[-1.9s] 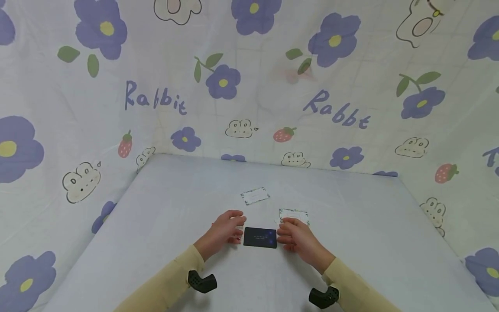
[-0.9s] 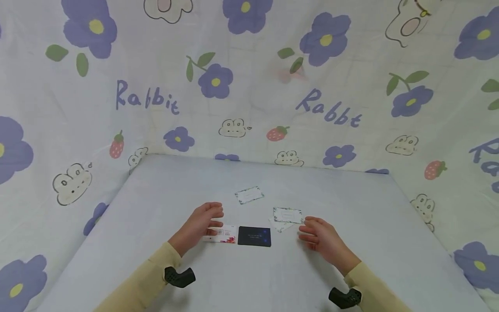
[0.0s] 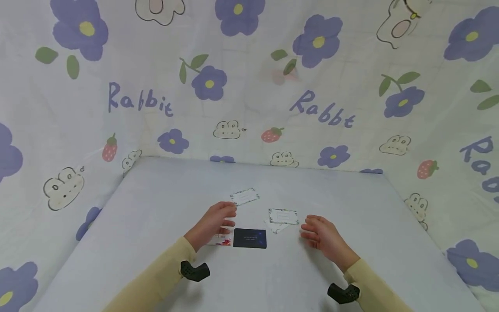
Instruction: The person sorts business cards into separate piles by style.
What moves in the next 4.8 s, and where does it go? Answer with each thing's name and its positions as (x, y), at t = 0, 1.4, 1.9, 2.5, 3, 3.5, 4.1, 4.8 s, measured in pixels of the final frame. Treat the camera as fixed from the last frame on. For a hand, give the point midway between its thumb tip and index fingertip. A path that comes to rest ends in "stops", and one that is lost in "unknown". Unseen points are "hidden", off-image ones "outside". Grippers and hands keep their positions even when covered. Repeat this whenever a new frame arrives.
white card with green leafy border: (284, 217) (284, 216) (288, 217) (289, 227) (289, 237) (290, 244) (289, 247) (288, 241)
left hand: (241, 202) (277, 199) (280, 199) (279, 204) (278, 216) (277, 223) (276, 224) (279, 219)
right hand: (305, 211) (304, 202) (308, 203) (309, 211) (309, 219) (309, 225) (307, 226) (306, 220)

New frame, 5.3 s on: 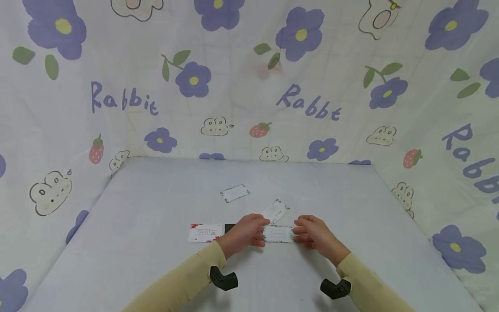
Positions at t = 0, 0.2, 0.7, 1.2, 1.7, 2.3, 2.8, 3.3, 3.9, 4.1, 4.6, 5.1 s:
dark navy business card: (229, 227) (229, 227) (229, 227) (229, 227) (229, 227) (229, 227) (229, 227) (238, 233) (239, 233) (240, 233) (247, 234) (247, 234)
left hand: (269, 215) (268, 215) (267, 213) (244, 198) (242, 206) (250, 212) (243, 208) (244, 209) (240, 207) (241, 208) (239, 204) (255, 198)
right hand: (296, 214) (296, 215) (297, 215) (307, 210) (310, 212) (310, 214) (302, 211) (265, 211) (262, 211) (263, 211) (267, 208) (286, 198)

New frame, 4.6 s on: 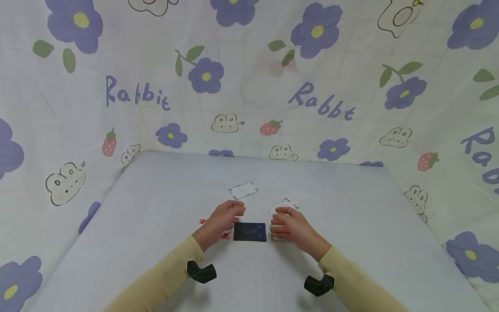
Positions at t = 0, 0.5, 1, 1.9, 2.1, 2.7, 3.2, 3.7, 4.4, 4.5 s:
left hand: (248, 202) (264, 197) (272, 197) (277, 191) (275, 190) stops
right hand: (276, 207) (296, 198) (298, 186) (304, 196) (306, 197) (305, 195) (304, 195) (301, 200) stops

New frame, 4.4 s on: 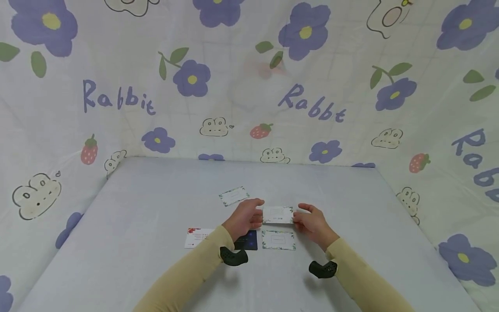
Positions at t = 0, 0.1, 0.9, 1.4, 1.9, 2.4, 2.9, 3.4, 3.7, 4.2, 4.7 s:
white card with green sprigs: (278, 215) (278, 215) (279, 227) (279, 234) (278, 239) stops
left hand: (263, 197) (263, 197) (266, 207) (268, 213) (267, 214) (267, 215) (263, 213) (242, 204) (224, 202) (207, 198) (204, 194)
right hand: (295, 206) (295, 206) (297, 212) (297, 217) (297, 217) (297, 216) (297, 215) (299, 213) (299, 213) (291, 207) (280, 201)

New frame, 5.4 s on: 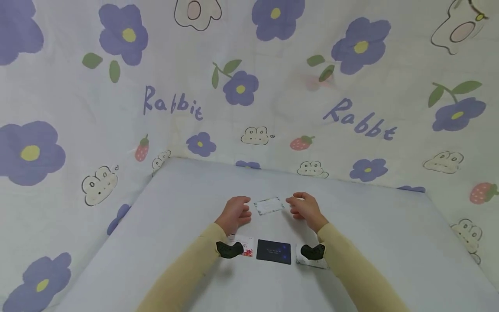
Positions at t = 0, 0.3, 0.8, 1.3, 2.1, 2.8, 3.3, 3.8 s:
white card with green leafy border: (269, 205) (269, 205) (268, 206) (269, 210) (287, 224) (313, 248) (316, 253) (317, 256)
left hand: (250, 195) (255, 194) (257, 193) (256, 194) (273, 204) (299, 225) (304, 231) (306, 234)
right hand: (291, 193) (286, 190) (284, 192) (286, 196) (305, 210) (331, 232) (333, 237) (335, 239)

